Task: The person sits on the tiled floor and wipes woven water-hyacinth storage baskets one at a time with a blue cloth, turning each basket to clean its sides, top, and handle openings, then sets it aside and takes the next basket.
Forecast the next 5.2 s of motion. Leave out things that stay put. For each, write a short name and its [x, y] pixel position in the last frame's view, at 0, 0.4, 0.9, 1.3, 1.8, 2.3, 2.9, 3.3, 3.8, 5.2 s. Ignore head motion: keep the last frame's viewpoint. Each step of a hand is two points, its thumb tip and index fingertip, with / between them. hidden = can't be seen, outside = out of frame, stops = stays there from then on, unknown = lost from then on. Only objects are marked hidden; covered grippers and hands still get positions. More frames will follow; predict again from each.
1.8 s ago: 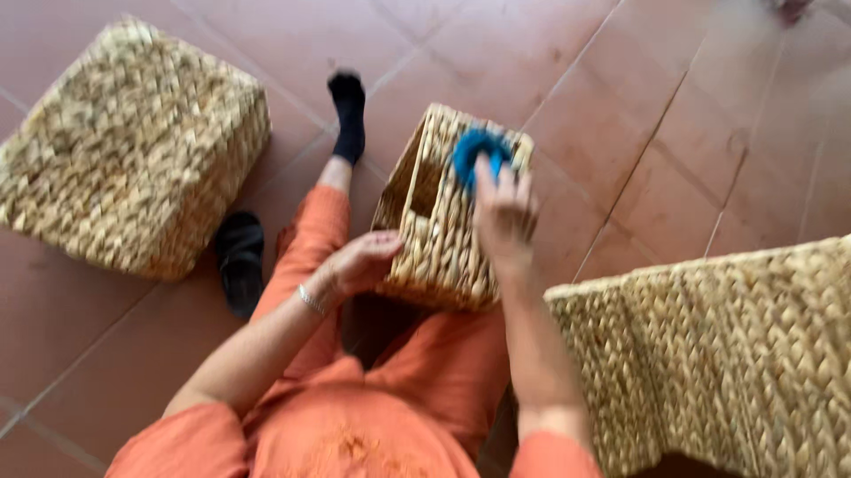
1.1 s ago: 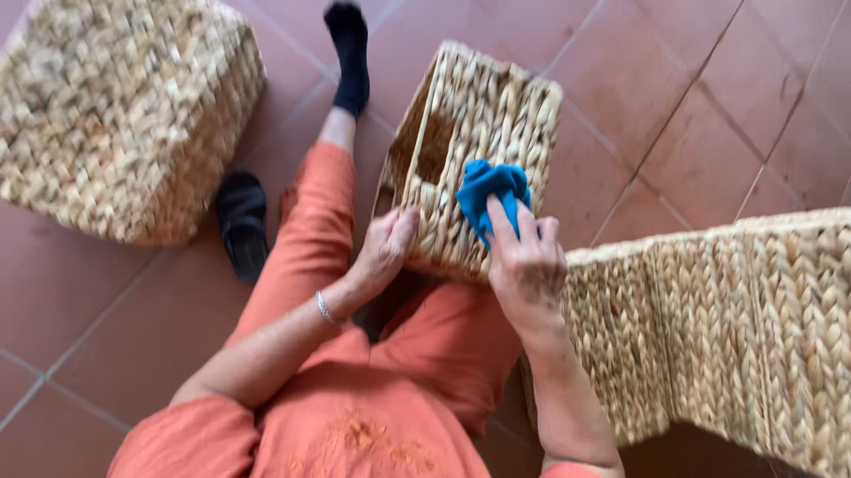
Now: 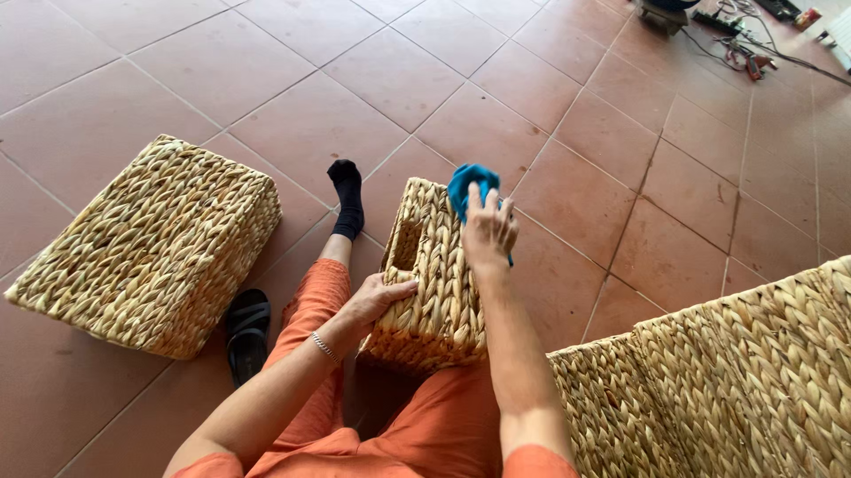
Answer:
blue cloth: [472, 189] [437, 303] [449, 169] [440, 299] [483, 185] [487, 327] [458, 255] [416, 311] [361, 281] [465, 315]
woven basket with handle openings: [431, 272] [442, 263] [431, 271] [446, 261] [430, 272] [446, 268] [387, 261] [326, 273] [310, 282] [323, 252]
left hand: [412, 285]/[419, 283] [401, 259]/[423, 273] [405, 260]/[419, 275] [410, 259]/[427, 272] [405, 263]/[422, 274] [410, 264]/[428, 277] [322, 265]/[346, 274] [223, 286]/[250, 294] [193, 306]/[222, 308] [205, 243]/[223, 244]
right hand: [475, 211]/[476, 183] [449, 330]/[436, 302] [449, 192]/[448, 164] [457, 334]/[436, 300] [484, 210]/[482, 184] [485, 367]/[482, 331] [456, 267]/[467, 240] [413, 318]/[422, 292] [366, 316]/[370, 284] [461, 285]/[458, 279]

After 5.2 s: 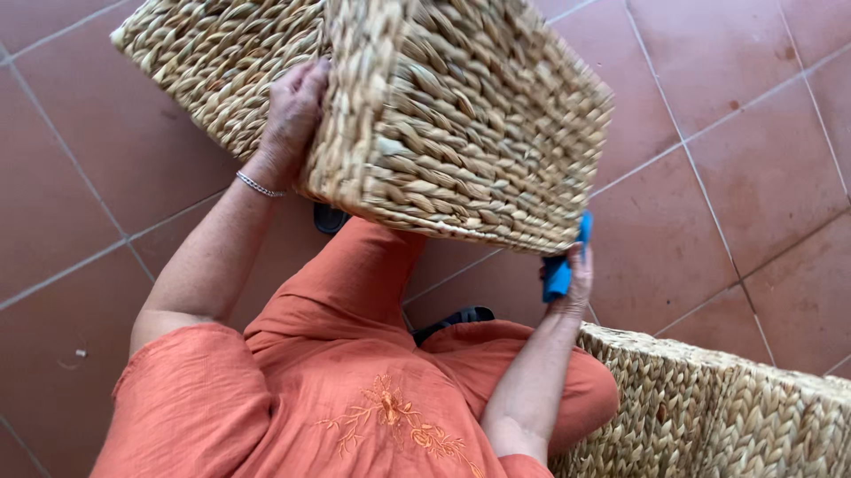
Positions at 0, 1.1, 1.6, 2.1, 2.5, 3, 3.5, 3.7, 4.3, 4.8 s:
blue cloth: [562, 266] outside [565, 157] [658, 319] outside outside [551, 463] [586, 394] [614, 338] [644, 353]
woven basket with handle openings: [445, 126] [215, 10] [231, 43] hidden hidden hidden hidden hidden hidden [296, 101]
small woven basket with handle openings: [654, 409] [654, 409] [654, 409] [654, 409] [654, 409] outside [610, 361] [580, 283] [538, 264] [572, 240]
left hand: [320, 60]/[338, 68] [220, 49]/[246, 46] [221, 77]/[239, 71] unknown
right hand: [579, 234]/[575, 220] outside unknown

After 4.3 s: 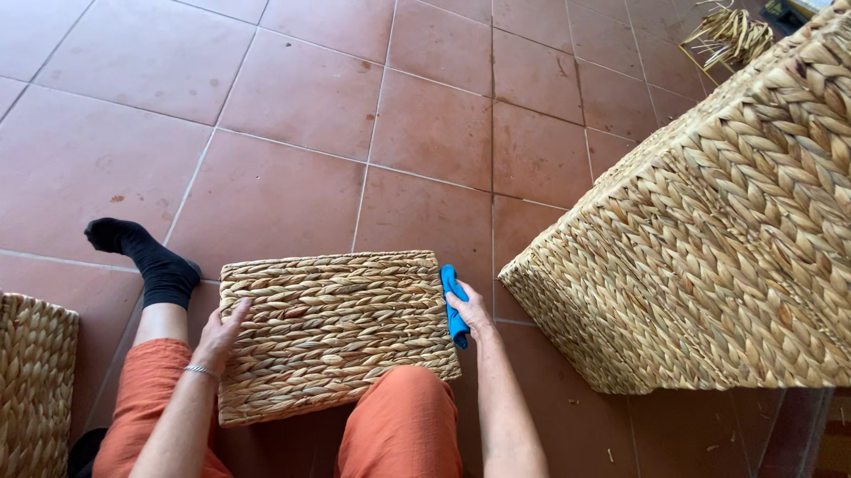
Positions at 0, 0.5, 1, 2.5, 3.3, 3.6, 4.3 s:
blue cloth: [453, 305] [469, 296] [425, 266] [454, 284] [418, 293] [393, 304] [436, 267]
small woven basket with handle openings: [338, 332] [316, 303] [303, 354] [362, 398] [362, 372] [358, 367] [363, 387]
left hand: [250, 292]/[244, 296] [202, 373]/[191, 352] [250, 423]/[229, 402] [281, 415]/[283, 431] [253, 378]/[260, 399] [256, 381]/[262, 396] [281, 396]/[287, 406]
right hand: [445, 287]/[452, 270] [461, 286]/[467, 263] [432, 302]/[439, 279] [451, 310]/[456, 284] [421, 318]/[418, 290] [399, 338]/[395, 305] [425, 290]/[431, 259]

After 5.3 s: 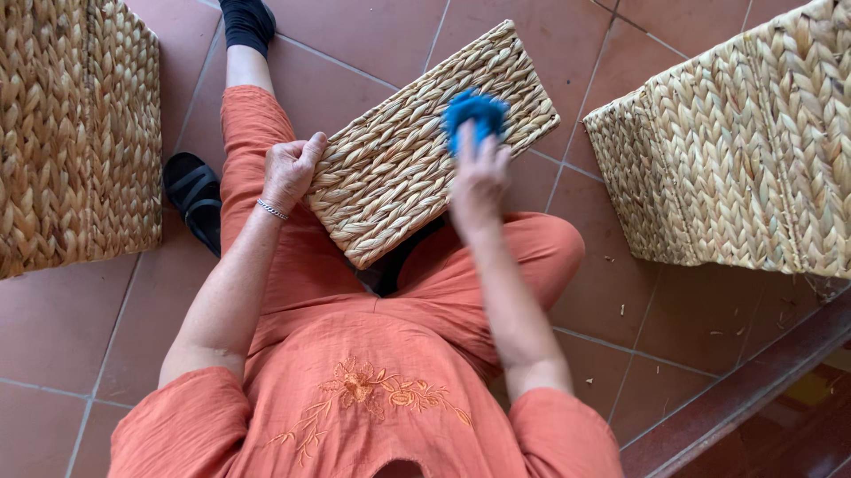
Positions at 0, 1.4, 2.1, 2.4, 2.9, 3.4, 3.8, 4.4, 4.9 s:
blue cloth: [473, 122] [496, 112] [372, 178] [533, 61] [332, 232] [558, 117] [560, 126] [555, 141] [425, 213]
small woven basket with handle openings: [428, 146] [433, 153] [438, 148] [424, 151] [433, 141] [423, 152] [425, 152] [471, 83] [444, 97]
left hand: [323, 133]/[323, 156] [325, 144]/[324, 172] [319, 147]/[319, 171] [321, 147]/[321, 172] [317, 149]/[321, 170] [317, 148]/[315, 165] [386, 108]/[371, 129] [347, 136]/[358, 144] [345, 122]/[355, 120]
right hand: [468, 159]/[468, 119] [492, 146]/[496, 112] [394, 206]/[372, 185] [517, 90]/[531, 48] [360, 258]/[336, 236] [553, 119]/[580, 92] [560, 109]/[577, 93] [532, 171]/[573, 140] [429, 256]/[420, 217]

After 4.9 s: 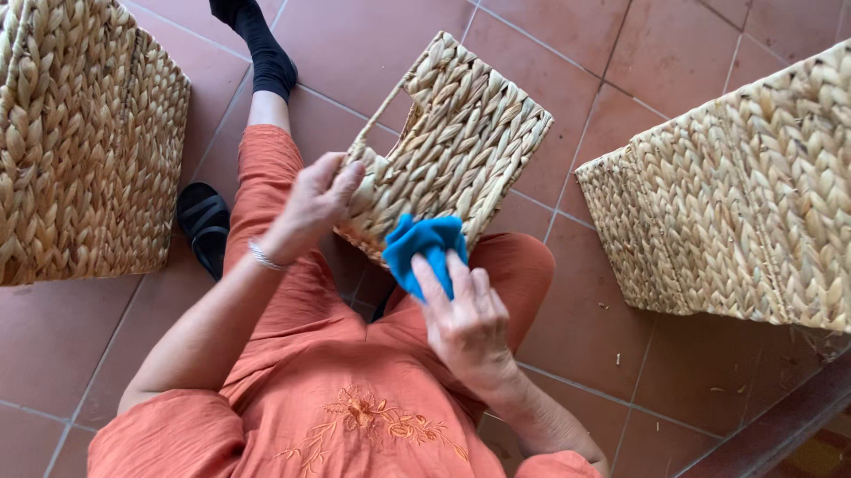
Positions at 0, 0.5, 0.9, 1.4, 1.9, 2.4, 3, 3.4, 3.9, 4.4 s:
blue cloth: [423, 251] [518, 63] [432, 150] [407, 161] [529, 42] [409, 232] [518, 87] [512, 89] [508, 89] [503, 90]
small woven basket with handle openings: [445, 149] [434, 174] [458, 155] [451, 153] [445, 172] [451, 148] [435, 169] [428, 173] [426, 168] [420, 166]
left hand: [354, 166]/[363, 165] [364, 167]/[372, 179] [373, 159]/[380, 172] [363, 140]/[371, 165] [381, 160]/[386, 175] [372, 148]/[377, 168] [390, 174]/[393, 156] [397, 160]/[392, 153] [385, 175]/[384, 170] [369, 168]/[346, 110]
right hand: [425, 292]/[418, 254] [496, 107]/[514, 65] [447, 182]/[438, 148] [420, 193]/[409, 154] [507, 72]/[529, 27] [429, 262]/[411, 232] [497, 130]/[515, 87] [491, 132]/[509, 88] [488, 132]/[506, 87] [481, 132]/[494, 88]

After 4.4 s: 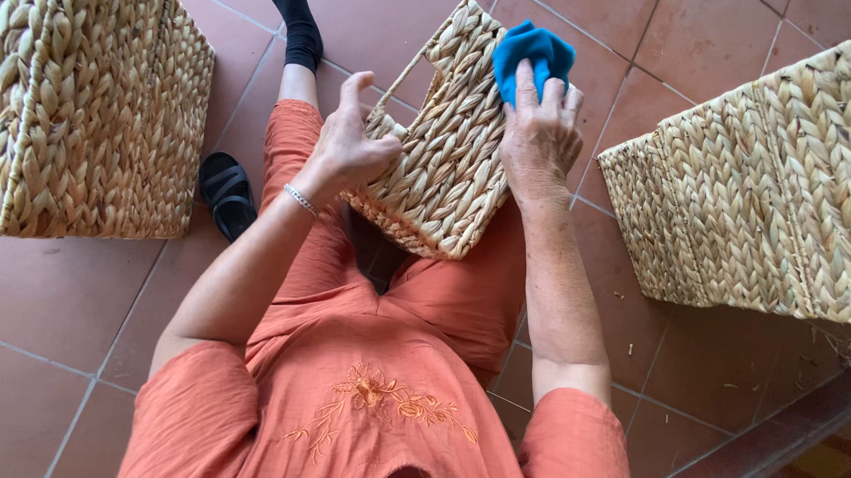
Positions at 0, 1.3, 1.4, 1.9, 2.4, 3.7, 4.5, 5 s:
blue cloth: [532, 61] [484, 83] [524, 16] [432, 200] [535, 4] [445, 157] [569, 128] [468, 169]
small woven basket with handle openings: [441, 139] [463, 136] [453, 139] [470, 122] [452, 135] [470, 120] [436, 184] [474, 124]
left hand: [390, 140]/[369, 79] [407, 141]/[399, 88] [406, 141]/[397, 87] [406, 123]/[398, 86] [399, 109]/[397, 87] [404, 115]/[397, 91] [340, 191]/[341, 166] [383, 178]/[383, 161]
right hand: [506, 106]/[523, 58] [492, 121]/[487, 79] [516, 62]/[522, 13] [446, 234]/[425, 198] [521, 46]/outside [468, 191]/[450, 157] [599, 133]/[592, 104] [467, 180]/[489, 140]

